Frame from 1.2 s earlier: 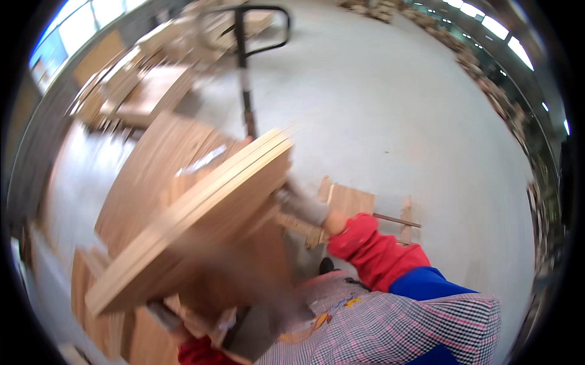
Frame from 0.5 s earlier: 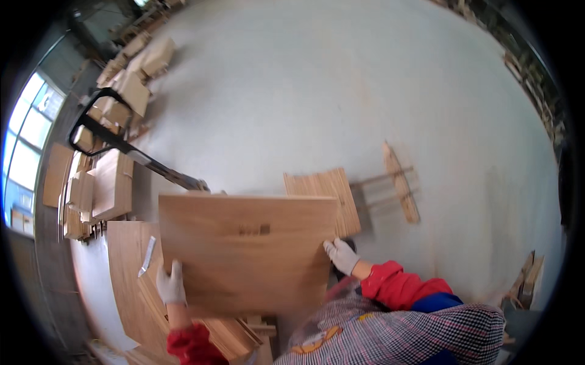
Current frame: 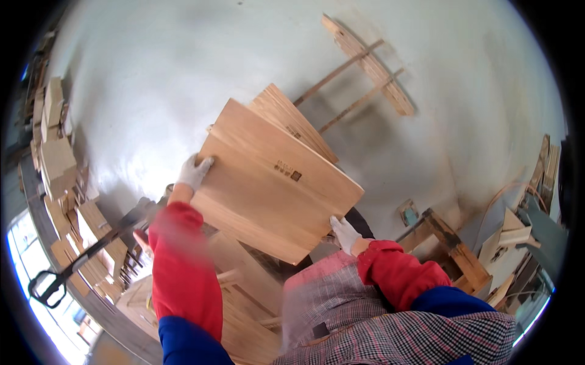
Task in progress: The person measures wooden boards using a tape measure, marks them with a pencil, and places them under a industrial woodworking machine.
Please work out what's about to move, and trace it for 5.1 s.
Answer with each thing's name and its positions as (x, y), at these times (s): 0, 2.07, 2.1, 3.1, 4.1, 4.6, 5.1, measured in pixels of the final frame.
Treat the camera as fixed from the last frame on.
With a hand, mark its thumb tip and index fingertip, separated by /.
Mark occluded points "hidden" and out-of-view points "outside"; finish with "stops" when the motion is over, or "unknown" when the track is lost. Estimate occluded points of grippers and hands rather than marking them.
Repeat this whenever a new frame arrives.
bundle of stamped wooden boards: (270, 182) (281, 144) (284, 144) (274, 142) (262, 173) stops
left hand: (212, 158)/(203, 155) (231, 122)/(222, 117) (233, 121)/(225, 117) (240, 176)/(241, 180) (306, 251)/(303, 235) (272, 357)/(277, 349) (267, 338)/(268, 329)
right hand: (331, 216)/(327, 216) (317, 177)/(320, 176) (319, 177)/(322, 175) (323, 156)/(328, 147) (369, 178)/(369, 172) (185, 299)/(173, 292) (164, 306)/(152, 291)

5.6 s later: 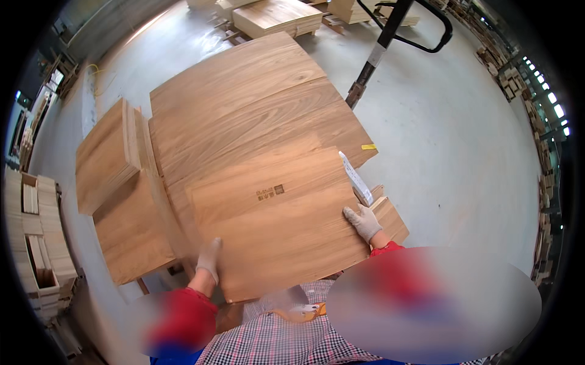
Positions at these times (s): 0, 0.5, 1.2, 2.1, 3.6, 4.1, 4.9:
bundle of stamped wooden boards: (279, 224) (254, 134) (251, 167) (245, 161) (376, 239) (368, 232) (371, 237)
left hand: (218, 238)/(214, 239) (156, 177)/(151, 164) (162, 178)/(164, 170) (159, 178)/(160, 169) (401, 206)/(393, 197) (397, 201)/(390, 191) (397, 210)/(394, 200)
right hand: (345, 209)/(348, 205) (342, 163)/(343, 151) (329, 166)/(339, 148) (343, 165)/(342, 155) (349, 265)/(345, 262) (346, 255)/(341, 253) (348, 256)/(344, 255)

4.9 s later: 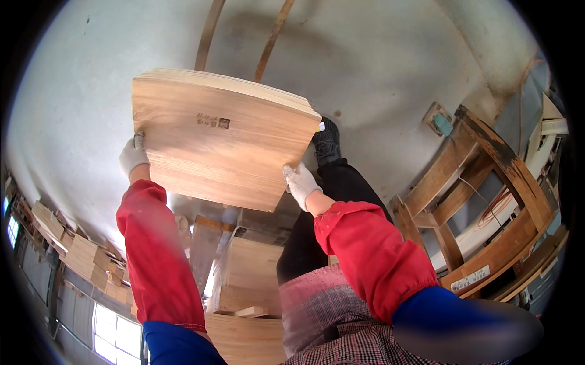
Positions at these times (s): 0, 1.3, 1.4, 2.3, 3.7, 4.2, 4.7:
left hand: (140, 131)/(138, 143) (169, 183)/(185, 180) (169, 182)/(185, 179) (212, 185)/(224, 179) unknown
right hand: (282, 165)/(285, 167) (286, 167)/(287, 168) (289, 169)/(291, 170) (297, 112)/(298, 87) unknown

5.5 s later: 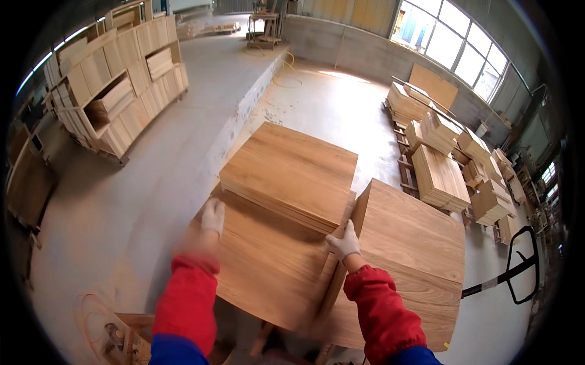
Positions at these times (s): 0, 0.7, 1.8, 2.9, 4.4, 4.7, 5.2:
plain wooden board: (291, 172) (282, 167) (268, 235) (221, 276) (249, 276) stops
striped-grain wooden board: hidden hidden (320, 190) (320, 190) (288, 179) (291, 177) (269, 204)
left hand: (220, 205)/(215, 202) (226, 178)/(221, 180) (222, 278)/(217, 266) (151, 288)/(162, 292) (244, 257)/(237, 239) (246, 256)/(239, 238) (226, 246)/(213, 225)
right hand: (327, 237)/(346, 221) (342, 216)/(345, 214) (339, 251)/(335, 258) (292, 265)/(303, 257) (339, 221)/(341, 214) (348, 198)/(346, 204) (313, 248)/(311, 252)

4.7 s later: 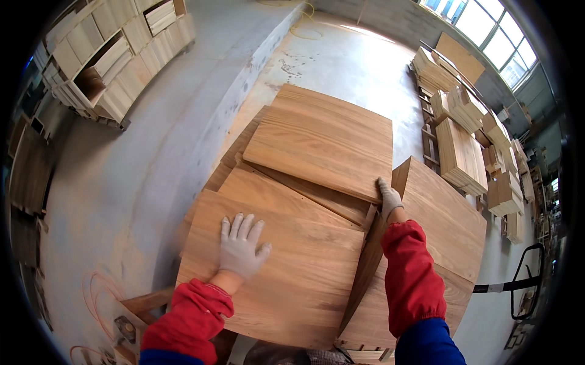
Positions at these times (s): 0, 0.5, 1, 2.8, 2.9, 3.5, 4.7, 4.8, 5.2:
striped-grain wooden board: (322, 146) (301, 188) (299, 245) (237, 273) (238, 272) (268, 289) (207, 360) outside outside
left hand: (267, 245)/(260, 222) (244, 234)/(227, 210) (195, 244)/(179, 229) (170, 295)/(155, 282) (170, 295)/(154, 282) (209, 302)/(180, 289) outside outside outside
right hand: (384, 177)/(380, 183) (349, 243)/(344, 244) (333, 322)/(329, 315) (334, 298)/(340, 282) (332, 298)/(339, 282) (362, 320)/(365, 308) (311, 349)/(301, 342) (323, 350)/(315, 344) (330, 364)/(329, 362)

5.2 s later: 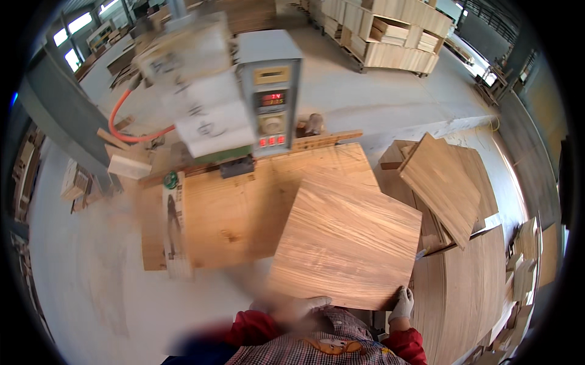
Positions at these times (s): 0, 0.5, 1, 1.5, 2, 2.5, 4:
striped-grain wooden board: (346, 245) (281, 220) (280, 218) (262, 210) (259, 211) (259, 216) (252, 213)
left hand: (325, 300)/(327, 298) (275, 278)/(283, 281) (187, 248)/(177, 233) unknown
right hand: (404, 287)/(402, 286) (360, 257)/(373, 238) (357, 263)/(365, 226) (342, 250)/(346, 217) (336, 249)/(339, 216) (333, 248)/(339, 218) (261, 263)/(255, 238)

